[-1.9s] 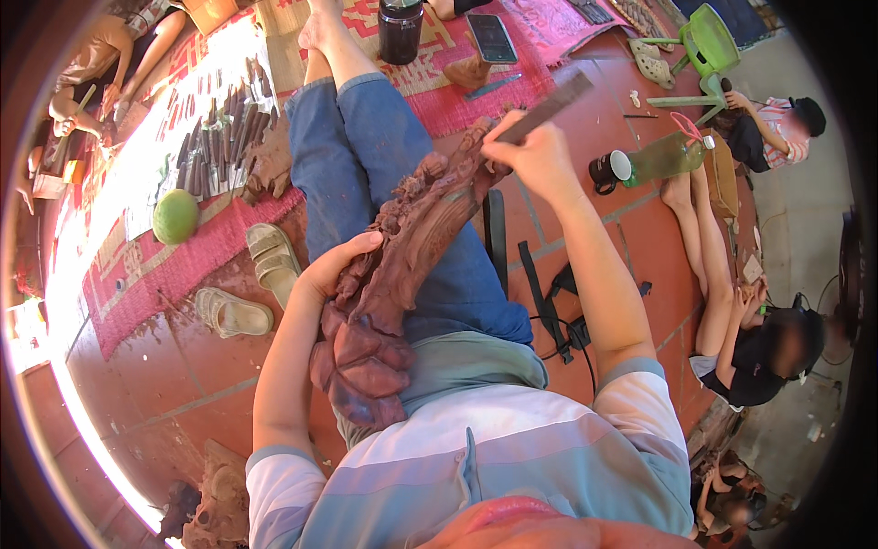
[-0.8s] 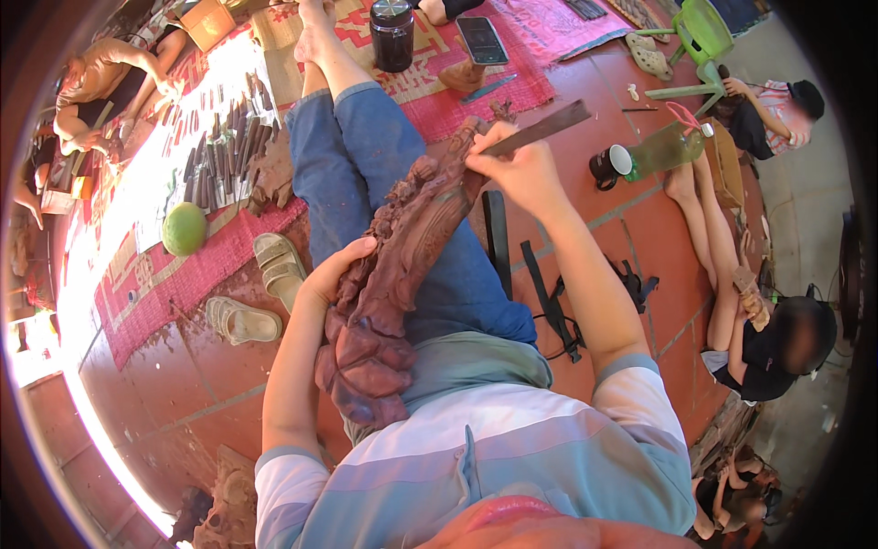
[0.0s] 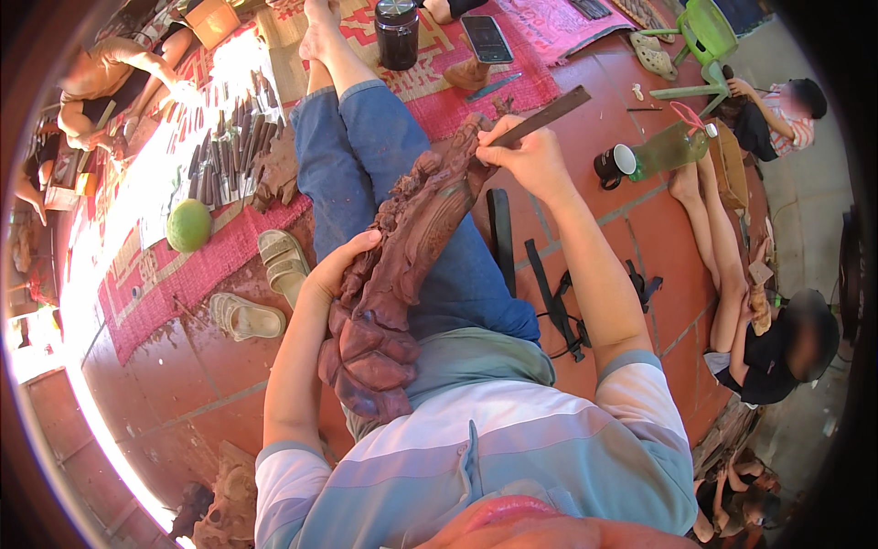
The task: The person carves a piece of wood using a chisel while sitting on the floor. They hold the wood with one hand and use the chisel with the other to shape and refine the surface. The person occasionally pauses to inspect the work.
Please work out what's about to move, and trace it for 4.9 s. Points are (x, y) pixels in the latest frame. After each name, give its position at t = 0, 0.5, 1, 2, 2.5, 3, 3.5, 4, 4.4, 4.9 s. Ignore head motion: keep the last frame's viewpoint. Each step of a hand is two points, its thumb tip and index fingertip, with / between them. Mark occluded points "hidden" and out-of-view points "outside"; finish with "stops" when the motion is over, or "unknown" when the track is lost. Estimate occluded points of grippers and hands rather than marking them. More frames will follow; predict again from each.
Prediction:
flat metal chisel: (535, 121) (540, 118) (530, 125) (524, 102) (515, 107) (500, 99) (501, 94) (488, 98) (512, 90) (515, 112)
right hand: (481, 150)/(487, 142) (481, 148)/(487, 142) (470, 157)/(478, 148) (475, 144)/(481, 138) (469, 149)/(475, 140) (466, 147)/(471, 140) (473, 135)/(477, 127) (464, 150)/(470, 141) (482, 137)/(487, 128) (468, 157)/(477, 146)

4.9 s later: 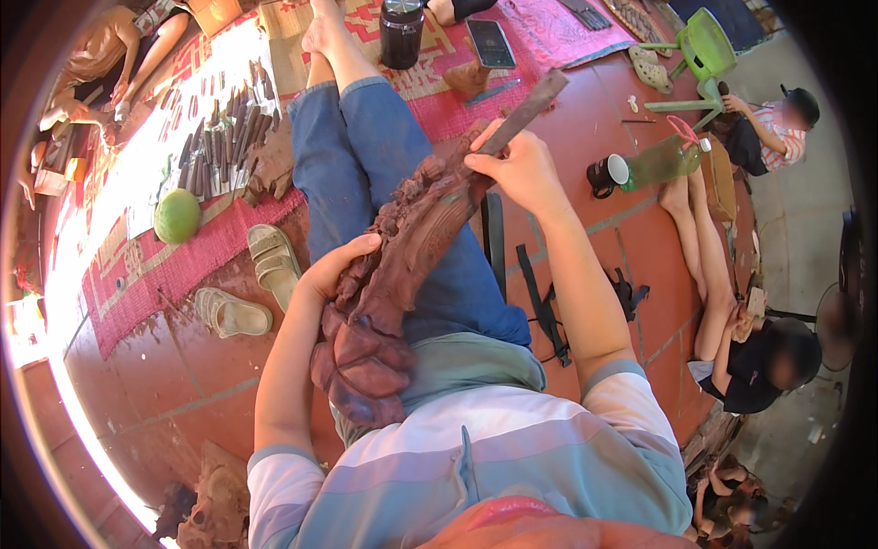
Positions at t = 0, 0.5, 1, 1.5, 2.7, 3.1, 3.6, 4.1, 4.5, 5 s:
flat metal chisel: (519, 119) (540, 122) (539, 128) (524, 128) (529, 127) (545, 131) (537, 132) (542, 134) (541, 137) (549, 156)

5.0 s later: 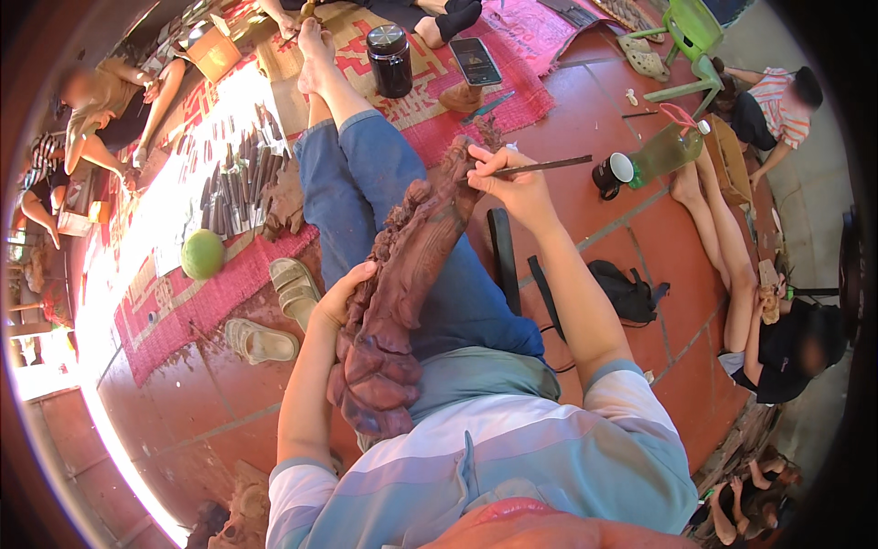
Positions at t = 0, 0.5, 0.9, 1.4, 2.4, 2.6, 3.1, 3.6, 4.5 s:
flat metal chisel: (535, 166) (528, 155) (526, 162) (528, 154) (511, 139) (516, 138) (508, 140) (522, 157) (510, 183)

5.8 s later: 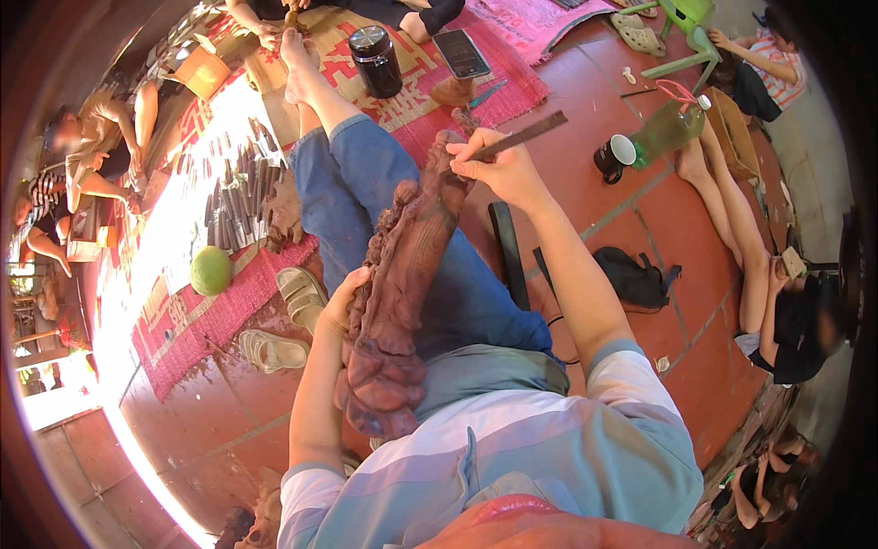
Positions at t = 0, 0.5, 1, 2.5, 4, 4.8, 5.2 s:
flat metal chisel: (512, 140) (495, 141) (499, 122) (464, 106) (446, 110) (454, 102) (463, 108)
right hand: (454, 165)/(463, 161) (444, 179)/(454, 171) (450, 163)/(461, 156) (441, 152)/(445, 146) (437, 156)/(442, 148) (442, 152)/(447, 142) (446, 154)/(451, 145)

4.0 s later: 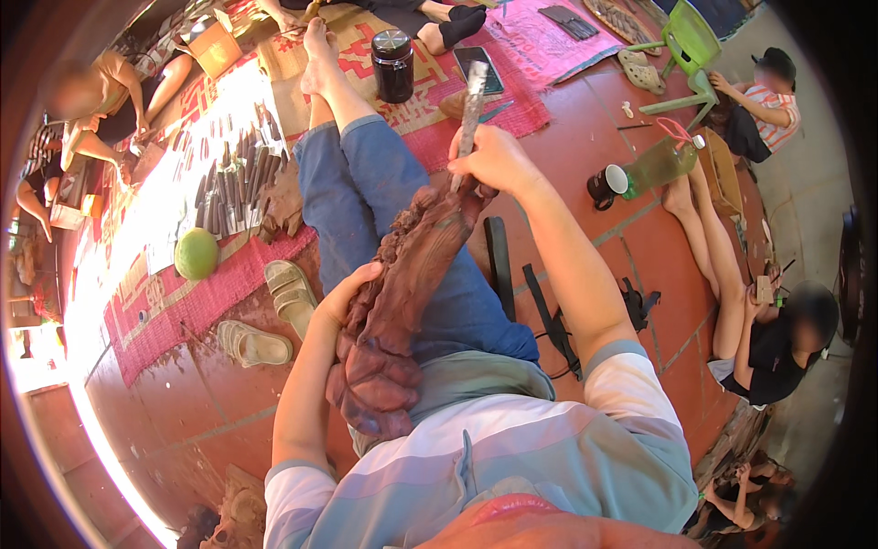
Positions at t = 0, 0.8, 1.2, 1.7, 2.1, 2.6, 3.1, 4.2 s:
flat metal chisel: (468, 124) (476, 117) (484, 124) (498, 129) (480, 120) (483, 106) (518, 174) (516, 169)
left hand: (375, 263)/(398, 268) (375, 268)/(398, 270) (375, 263)/(398, 267) (374, 265)/(396, 266) (374, 265)/(395, 269) (363, 263)/(389, 268) (357, 273)/(391, 279) (354, 272)/(388, 281)
right hand: (453, 166)/(458, 159) (457, 163)/(463, 155) (461, 165)/(466, 158) (471, 164)/(476, 154) (460, 163)/(465, 155) (457, 142)/(462, 135) (476, 180)/(479, 171) (475, 175)/(478, 173)

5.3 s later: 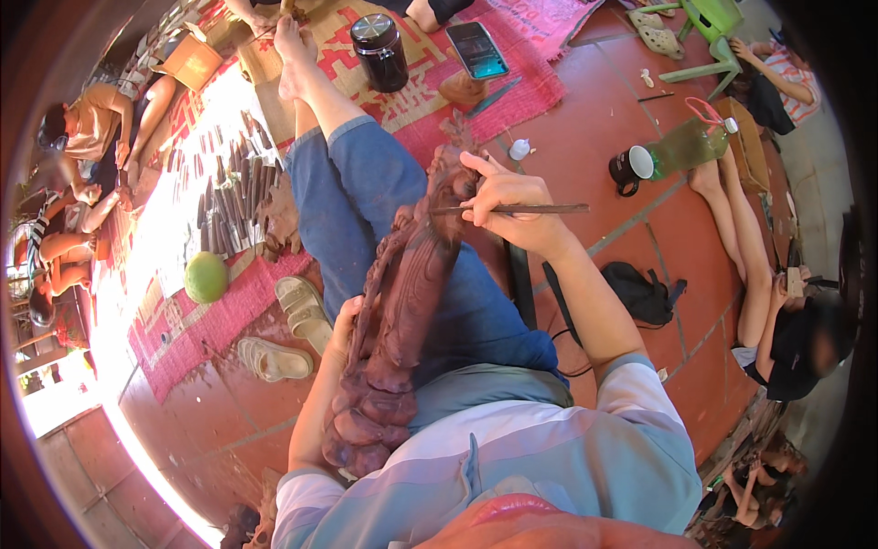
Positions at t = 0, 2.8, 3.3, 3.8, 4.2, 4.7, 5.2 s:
flat metal chisel: (513, 209) (520, 199) (536, 178) (531, 180) (527, 200) (515, 166) (524, 175)
right hand: (472, 214)/(481, 216) (477, 208)/(486, 208) (485, 184)/(500, 186) (483, 189)/(494, 193) (481, 205)/(489, 202) (475, 190)/(483, 188) (482, 194)/(490, 189)

